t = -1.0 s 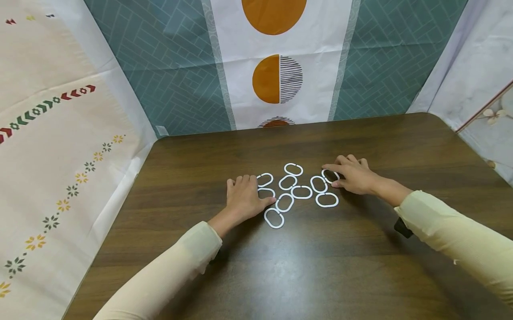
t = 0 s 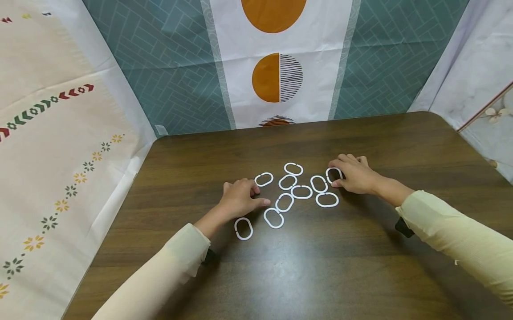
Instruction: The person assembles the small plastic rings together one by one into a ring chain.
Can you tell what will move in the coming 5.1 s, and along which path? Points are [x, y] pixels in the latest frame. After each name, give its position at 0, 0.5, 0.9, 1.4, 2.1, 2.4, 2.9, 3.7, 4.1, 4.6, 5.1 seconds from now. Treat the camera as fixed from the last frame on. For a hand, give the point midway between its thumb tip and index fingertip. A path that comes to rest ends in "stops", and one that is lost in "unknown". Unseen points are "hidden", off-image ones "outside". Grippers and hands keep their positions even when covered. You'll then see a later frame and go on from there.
white plastic ring: [244, 228] [244, 228] [246, 228] [248, 227] [260, 201] [265, 190] [268, 179] [272, 173] [279, 180] [282, 187] [280, 183]
white plastic ring: [334, 176] [334, 176] [334, 175] [334, 175] [329, 171] [322, 170] [304, 172] [288, 176] [287, 169] [286, 169] [277, 166]
left hand: [261, 199] [255, 219] [248, 227] [247, 229] [261, 199] [263, 189] [264, 174] [268, 169] [275, 174] [276, 176] [271, 172]
right hand: [328, 176] [328, 176] [329, 176] [328, 177] [324, 172] [317, 170] [298, 172] [282, 178] [281, 170] [281, 170] [286, 169]

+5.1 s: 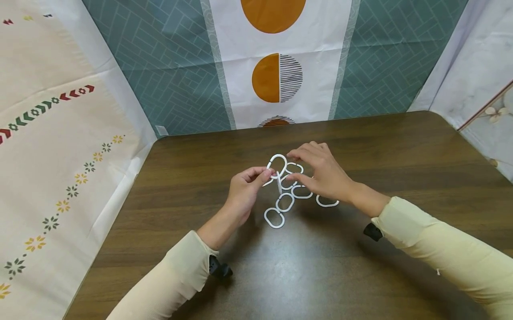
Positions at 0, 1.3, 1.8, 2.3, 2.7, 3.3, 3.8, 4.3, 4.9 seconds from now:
white plastic ring: [277, 166] [270, 170] [271, 171] [271, 171] [272, 171] [274, 172] [279, 175] [281, 180] [281, 180]
white plastic ring: hidden [318, 184] [318, 183] [318, 183] [316, 181] [308, 164] [296, 166] [277, 171] [273, 175]
left hand: [271, 172] [264, 173] [265, 174] [264, 175] [265, 175] [268, 176] [273, 179] stops
right hand: [285, 169] [314, 184] [312, 183] [313, 184] [311, 181] [304, 166] [291, 166] [273, 173] [269, 177]

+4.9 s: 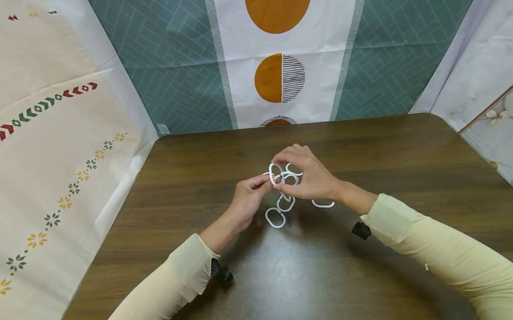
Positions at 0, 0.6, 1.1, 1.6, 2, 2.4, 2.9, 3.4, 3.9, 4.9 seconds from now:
white plastic ring: [285, 192] hidden hidden [284, 199] [282, 202] stops
white plastic ring: [283, 180] [286, 181] [287, 183] [282, 186] [280, 188] [278, 189] [278, 189] [278, 189] [280, 189] [282, 191]
white plastic ring: [323, 202] [323, 202] [323, 202] [323, 202] [323, 202] [323, 202] [323, 202] [324, 200] [319, 184] [296, 169]
right hand: [272, 177] [276, 174] [275, 177] [283, 174] [299, 178] [312, 188] [318, 202] [318, 203] [321, 182] [298, 169]

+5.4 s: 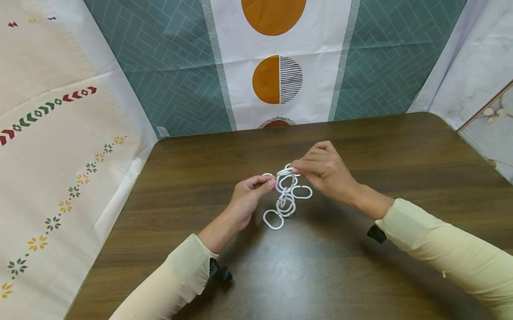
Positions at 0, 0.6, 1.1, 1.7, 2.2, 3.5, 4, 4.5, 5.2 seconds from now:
white plastic ring: [285, 197] [288, 193] [286, 196] [276, 197] [275, 197] [275, 198] [276, 198] [283, 200] [284, 204]
white plastic ring: [285, 182] [284, 182] [284, 182] [272, 184] [271, 184] [272, 186] [273, 186] [280, 188] [279, 194]
white plastic ring: [286, 172] [284, 173] [279, 169] [270, 166] [269, 167] [270, 169] [274, 170] [282, 173] [280, 181]
white plastic ring: [294, 169] [294, 169] [294, 169] [294, 169] [294, 169] [303, 166] [294, 149] [273, 157] [275, 165]
left hand: [273, 182] [277, 182] [277, 179] [263, 174] [261, 175] [263, 177] [266, 177] stops
right hand: [291, 171] [289, 172] [284, 174] [300, 167] [299, 167] [296, 166] [289, 151] [268, 159] [269, 166]

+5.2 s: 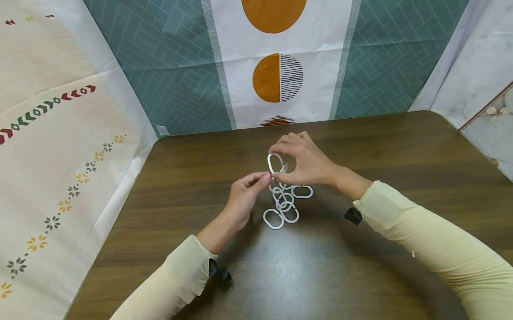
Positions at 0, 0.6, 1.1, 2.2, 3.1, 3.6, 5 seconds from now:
white plastic ring: [280, 180] [277, 187] [272, 183] [272, 184] [275, 186] [277, 188] [286, 191]
white plastic ring: [275, 164] [271, 170] [268, 167] [268, 169] [271, 170] [274, 172] [284, 179]
white plastic ring: [302, 191] [302, 191] [302, 191] [301, 191] [301, 166] [295, 161] [278, 167]
right hand: [269, 166] [265, 172] [293, 162] [297, 195] [305, 164] [299, 160] [281, 166]

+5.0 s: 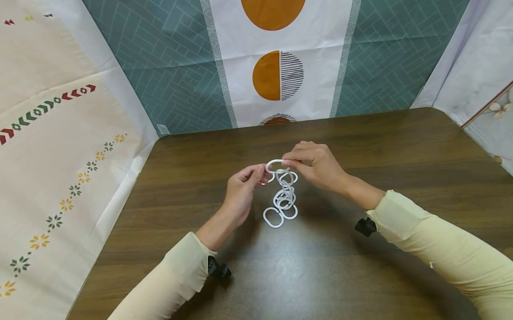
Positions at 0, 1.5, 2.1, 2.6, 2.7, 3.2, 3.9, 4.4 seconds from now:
white plastic ring: [289, 179] [289, 178] [291, 177] [300, 167] [301, 165] [299, 155] [281, 160] [277, 160]
right hand: [281, 164] [286, 176] [291, 177] [299, 162] [301, 160] [302, 152] [287, 159] [280, 165]

